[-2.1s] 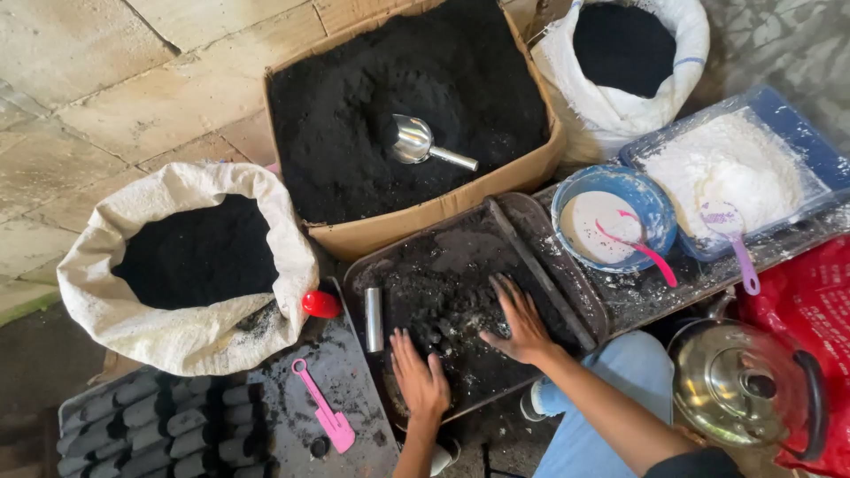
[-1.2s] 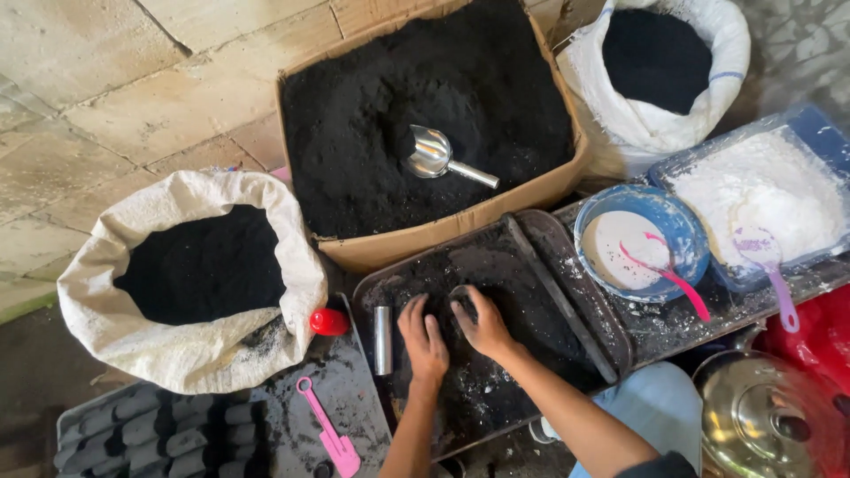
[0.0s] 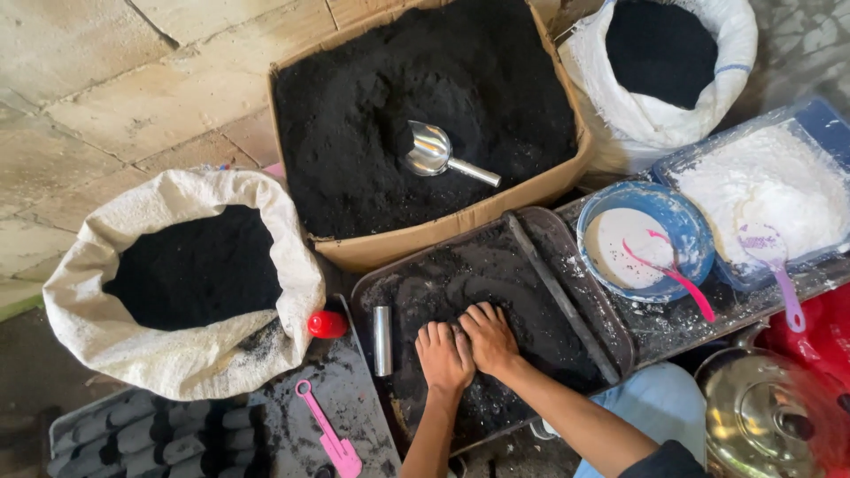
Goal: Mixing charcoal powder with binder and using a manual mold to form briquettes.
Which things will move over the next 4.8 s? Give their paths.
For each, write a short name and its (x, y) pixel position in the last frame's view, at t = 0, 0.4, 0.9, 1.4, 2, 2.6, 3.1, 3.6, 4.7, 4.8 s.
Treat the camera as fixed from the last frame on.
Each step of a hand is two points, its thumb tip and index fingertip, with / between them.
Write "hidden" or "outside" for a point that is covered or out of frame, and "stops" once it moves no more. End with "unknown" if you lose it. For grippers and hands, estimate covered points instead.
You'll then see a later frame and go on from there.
left hand: (460, 333)/(453, 337) (441, 331)/(453, 327) (448, 362)/(440, 328) (454, 353)/(439, 323) (454, 354)/(432, 322) (440, 362)/(433, 329) (441, 359)/(433, 327) (441, 356)/(432, 322) (443, 358)/(433, 326) (441, 352)/(424, 323)
right hand: (459, 328)/(465, 329) (471, 318)/(467, 311) (443, 403)/(449, 337) (461, 347)/(455, 311) (492, 311)/(489, 280) (450, 345)/(456, 331) (445, 306)/(450, 298) (465, 294)/(462, 273) (453, 317)/(457, 317) (465, 332)/(464, 313)

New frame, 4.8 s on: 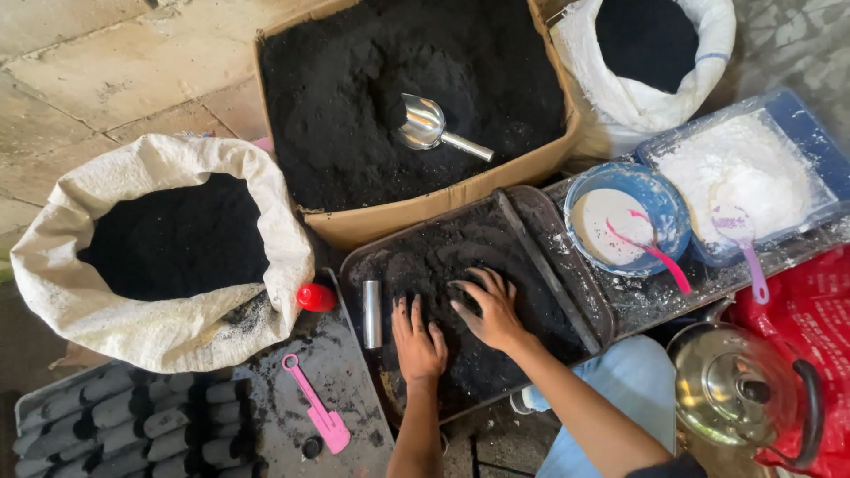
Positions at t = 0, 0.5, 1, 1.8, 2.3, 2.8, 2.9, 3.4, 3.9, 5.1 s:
black charcoal and binder mixture: (454, 313) (447, 299) (448, 317) (465, 324) (474, 317) (478, 314) (484, 320) (472, 320) (471, 324) (465, 327)
left hand: (431, 325)/(415, 296) (431, 315)/(406, 293) (424, 318)/(416, 297) (419, 311)/(401, 289) (479, 312)/(483, 294) (475, 288)/(474, 302) (454, 297)/(459, 284) (457, 279)/(467, 266) (465, 322)/(459, 293) (429, 327)/(407, 303)
right hand: (455, 304)/(455, 286) (431, 243)/(425, 227) (440, 327)/(435, 301) (492, 298)/(488, 285) (479, 300)/(475, 276) (486, 288)/(485, 275) (508, 291)/(505, 277) (467, 280)/(459, 277) (468, 329)/(465, 289) (477, 407)/(494, 309)

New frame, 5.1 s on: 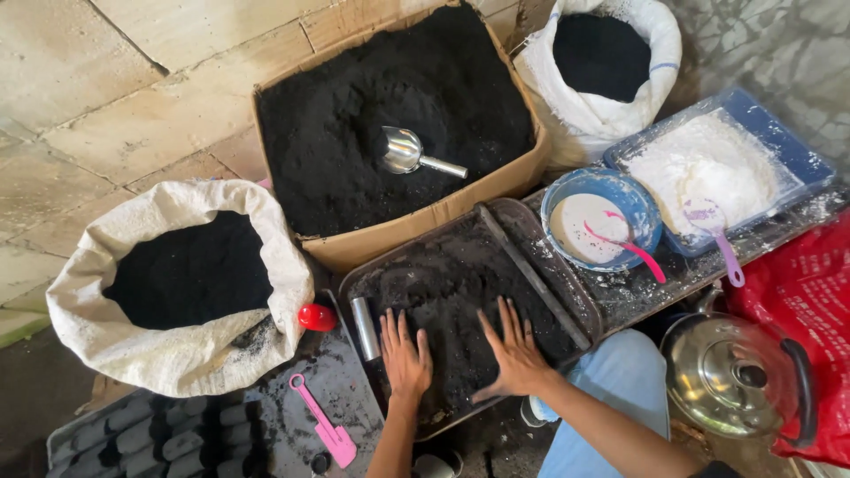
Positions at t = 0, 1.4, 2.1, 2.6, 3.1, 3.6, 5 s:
black charcoal and binder mixture: (454, 329) (441, 313) (443, 323) (441, 318) (441, 318) (439, 323) (451, 329)
left hand: (420, 331)/(401, 311) (416, 329)/(408, 317) (420, 328)/(415, 309) (418, 332)/(412, 314) (420, 331)/(402, 310) (421, 332)/(401, 307) (461, 424)/(419, 333)
right hand: (471, 404)/(480, 311) (440, 324)/(431, 295) (407, 308)/(406, 281) (417, 311)/(429, 311) (461, 294)/(459, 282) (409, 310)/(408, 304) (492, 405)/(478, 319)

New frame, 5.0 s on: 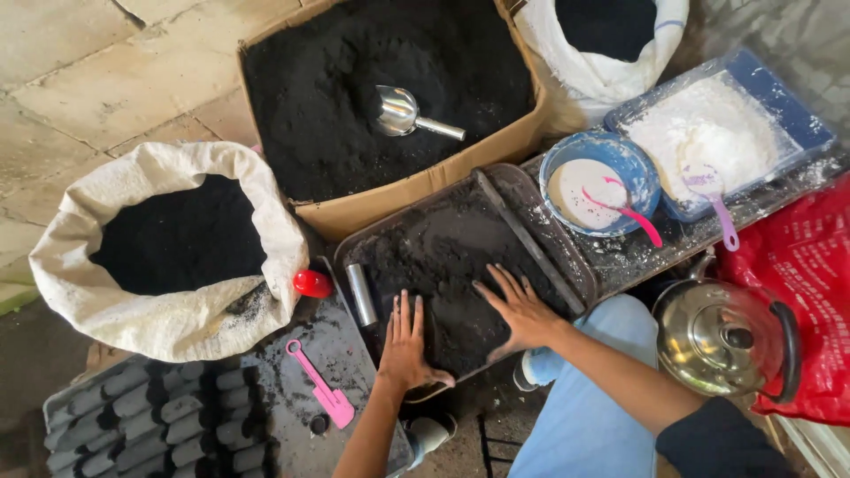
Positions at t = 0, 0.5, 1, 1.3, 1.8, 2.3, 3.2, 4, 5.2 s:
black charcoal and binder mixture: (449, 292) (445, 288) (447, 293) (440, 289) (438, 278) (449, 284) (438, 280) (438, 289) (449, 293)
left hand: (458, 384)/(416, 297) (437, 328)/(433, 280) (417, 323)/(408, 298) (398, 319)/(386, 295) (410, 316)/(393, 299) (415, 311)/(404, 291) (413, 307)/(400, 289) (412, 305)/(394, 289) (424, 304)/(403, 285)
right hand: (489, 366)/(475, 283) (457, 317)/(442, 288) (445, 374)/(439, 301) (416, 362)/(400, 310) (407, 295)/(404, 281) (436, 251)/(444, 255) (418, 283)/(420, 257) (376, 278)/(362, 266) (422, 262)/(434, 256)

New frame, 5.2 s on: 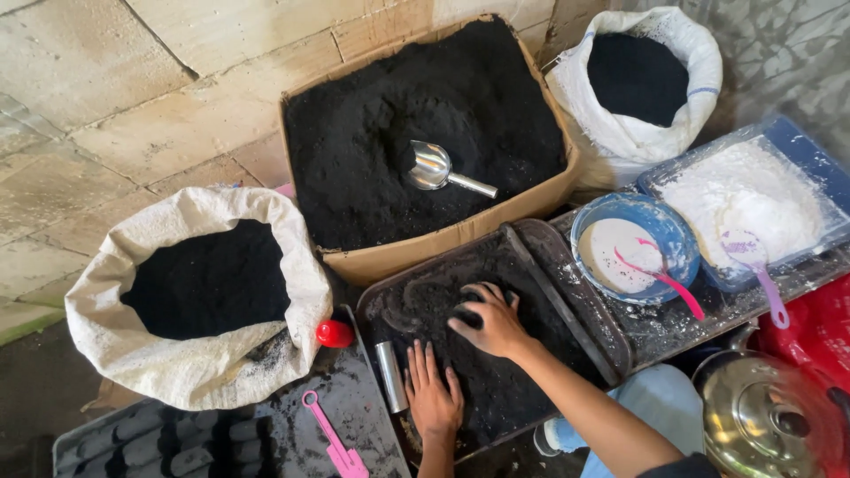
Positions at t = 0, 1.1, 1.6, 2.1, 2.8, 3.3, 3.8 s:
left hand: (449, 367)/(427, 344) (436, 370)/(423, 348) (436, 339)/(438, 318) (463, 342)/(458, 321) (424, 305)/(415, 288) (480, 363)/(468, 327) (465, 330)/(460, 318)
right hand: (450, 323)/(460, 314) (447, 323)/(454, 327) (467, 319)/(458, 305) (467, 335)/(469, 330) (508, 310)/(512, 296) (469, 360)/(467, 324) (470, 337)/(468, 323)

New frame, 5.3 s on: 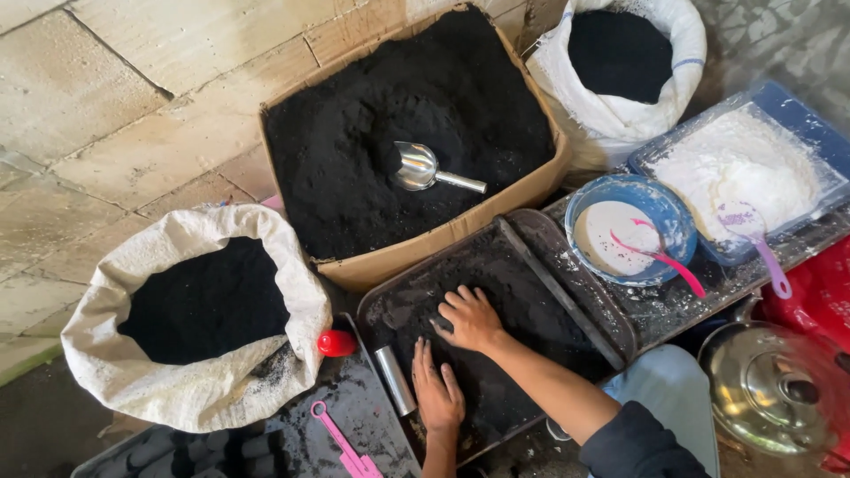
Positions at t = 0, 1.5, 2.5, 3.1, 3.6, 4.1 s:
right hand: (433, 322)/(447, 313) (455, 369)/(446, 332) (490, 313)/(492, 284) (443, 348)/(432, 332) (443, 324)/(460, 330) (466, 280)/(458, 267)

